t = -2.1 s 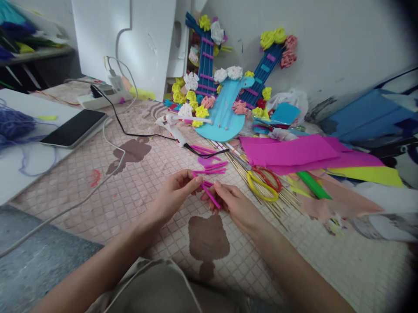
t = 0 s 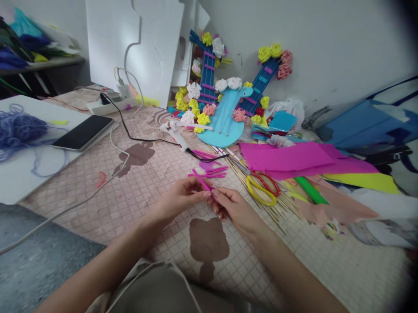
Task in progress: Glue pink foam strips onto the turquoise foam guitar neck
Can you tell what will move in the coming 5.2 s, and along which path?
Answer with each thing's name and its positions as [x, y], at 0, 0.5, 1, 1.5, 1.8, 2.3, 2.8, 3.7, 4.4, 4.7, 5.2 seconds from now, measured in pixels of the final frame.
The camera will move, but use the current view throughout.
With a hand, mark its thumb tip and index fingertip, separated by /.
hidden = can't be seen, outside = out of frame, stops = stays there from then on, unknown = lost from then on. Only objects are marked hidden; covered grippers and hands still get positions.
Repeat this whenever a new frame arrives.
left hand: [213, 194]/[213, 193] [203, 177]/[207, 192] [206, 184]/[201, 196] [187, 168]/[186, 171] [203, 179]/[202, 183] [200, 178]/[198, 184] [199, 173]/[198, 179] [193, 176]/[198, 178] [194, 170]/[196, 172] [195, 173]/[197, 177] [197, 175]/[199, 178]
right hand: [212, 190]/[210, 204] [211, 191]/[208, 205] [213, 189]/[212, 201] [216, 187]/[212, 199] [211, 191]/[208, 207] [210, 194]/[211, 203] [217, 193]/[215, 194] [213, 168]/[213, 170] [241, 160]/[238, 169] [209, 172]/[212, 171] [223, 161]/[224, 165]

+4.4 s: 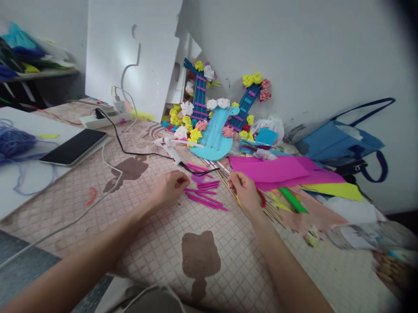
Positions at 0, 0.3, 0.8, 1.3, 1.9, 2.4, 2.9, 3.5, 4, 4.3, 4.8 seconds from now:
turquoise foam guitar with flowers: [215, 133] [215, 133] [215, 133] [215, 133] [215, 133] [240, 114] [287, 129] [246, 185] [268, 191] [271, 190] [249, 196]
white hot glue gun: [171, 151] [171, 151] [171, 151] [171, 151] [171, 151] [171, 151] [171, 151] [169, 143] [183, 145] [187, 145] [188, 145]
left hand: [188, 183]/[189, 186] [189, 187]/[190, 190] [190, 188]/[192, 191] [189, 186]/[191, 188] [187, 181]/[187, 184] [178, 173]/[179, 176] [172, 170]/[171, 169] [179, 155]/[177, 149] [186, 152]/[175, 148] [192, 148]/[188, 148] [191, 155]/[185, 150]
right hand: [230, 174]/[228, 182] [202, 185]/[205, 184] [215, 175]/[216, 179] [254, 150]/[253, 157] [226, 139]/[225, 140] [257, 136]/[259, 138] [301, 170]/[301, 168] [273, 198]/[273, 190] [295, 211]/[290, 201] [298, 211]/[291, 201] [281, 222]/[275, 212]

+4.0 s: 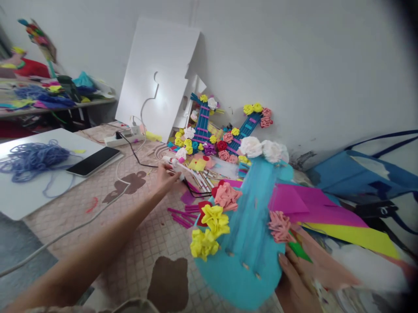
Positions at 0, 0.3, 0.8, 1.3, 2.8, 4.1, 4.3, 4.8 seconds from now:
turquoise foam guitar with flowers: [248, 224] [252, 224] [224, 227] [156, 261] [109, 261] [115, 262] stops
long pink foam strip: [184, 223] [184, 223] [184, 223] [184, 223] [184, 223] [190, 222] [188, 230] [189, 233]
left hand: [181, 172]/[172, 167] [189, 169]/[185, 168] [185, 176]/[181, 171] [143, 179]/[148, 187] [130, 213]/[133, 184] [135, 200]/[134, 198] [136, 207]/[137, 204] [131, 209]/[131, 212]
right hand: [280, 254]/[279, 240] [283, 255]/[279, 241] [255, 264]/[254, 251] [193, 263]/[190, 257] [185, 219]/[180, 213] [196, 220]/[195, 214] [197, 221]/[196, 218] [197, 235]/[197, 235]

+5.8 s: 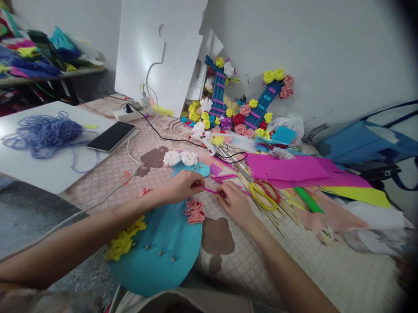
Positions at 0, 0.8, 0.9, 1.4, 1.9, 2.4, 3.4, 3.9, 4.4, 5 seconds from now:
long pink foam strip: [212, 191] [208, 189] [206, 185] [209, 183] [209, 183] [209, 183] [208, 184] [205, 183] [204, 182] [203, 179]
left hand: [200, 188]/[203, 188] [196, 187]/[197, 187] [191, 183]/[195, 179] [170, 178]/[168, 179] [175, 177]/[169, 180] [174, 177]/[168, 180] [194, 186]/[195, 171] [185, 182]/[193, 170] [185, 181]/[193, 168] [184, 179]/[191, 167]
right hand: [220, 195]/[218, 195] [219, 194]/[216, 194] [220, 192]/[218, 193] [223, 189]/[219, 189] [221, 189]/[218, 189] [221, 190]/[218, 191] [221, 190]/[218, 191] [217, 189]/[216, 190] [218, 187]/[215, 188] [216, 184]/[214, 185]

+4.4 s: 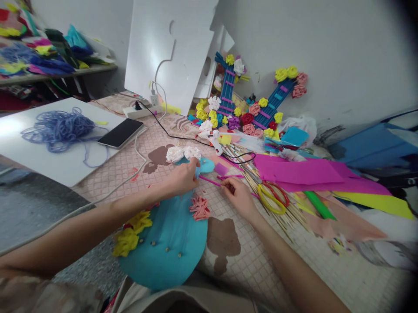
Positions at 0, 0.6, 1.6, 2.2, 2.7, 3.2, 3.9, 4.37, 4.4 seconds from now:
long pink foam strip: [210, 181] [209, 179] [201, 176] [201, 176] [202, 176] [206, 177] stops
left hand: [191, 179]/[200, 167] [191, 178]/[198, 166] [176, 171]/[175, 169] [177, 172]/[175, 167] [179, 174]/[176, 166] [178, 175]/[180, 167] [180, 179]/[182, 166] [183, 175]/[176, 166] [182, 175]/[176, 167]
right hand: [224, 187]/[221, 188] [223, 184]/[221, 185] [214, 180]/[211, 182] [213, 179]/[211, 181] [214, 180]/[211, 181] [218, 181]/[215, 183] stops

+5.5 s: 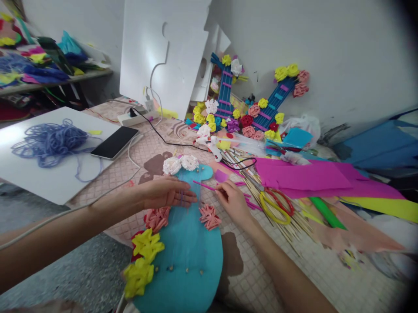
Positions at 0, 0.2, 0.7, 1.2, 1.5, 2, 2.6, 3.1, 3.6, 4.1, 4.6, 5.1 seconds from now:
turquoise foam guitar with flowers: [185, 231] [190, 230] [191, 225] [191, 224] [192, 223] [192, 222] [190, 217] [184, 212] [185, 211] [184, 211] [180, 209] [179, 207]
long pink foam strip: [205, 186] [206, 185] [207, 186] [208, 187] [207, 187] [208, 187] [222, 188] [220, 197] [221, 202] stops
short pink foam strip: hidden hidden hidden hidden hidden hidden hidden hidden [236, 193] [219, 183] [209, 184] [210, 184]
left hand: [193, 187]/[192, 190] [196, 188]/[199, 190] [198, 189]/[201, 188] [198, 190]/[200, 187] [198, 188]/[202, 187] [199, 188]/[204, 187] [195, 183]/[202, 183] [187, 177]/[193, 179] [187, 177]/[193, 180] [185, 177]/[191, 179] [182, 175]/[188, 176] [181, 173]/[185, 175]
right hand: [218, 191]/[215, 193] [219, 190]/[216, 193] [221, 191]/[218, 193] [220, 189]/[218, 193] [220, 190]/[218, 193] [221, 190]/[219, 193] [234, 196]/[232, 196] [235, 204]/[231, 202] [248, 192]/[246, 193] [225, 185]/[224, 187] [215, 185]/[215, 187] [212, 174]/[212, 177]

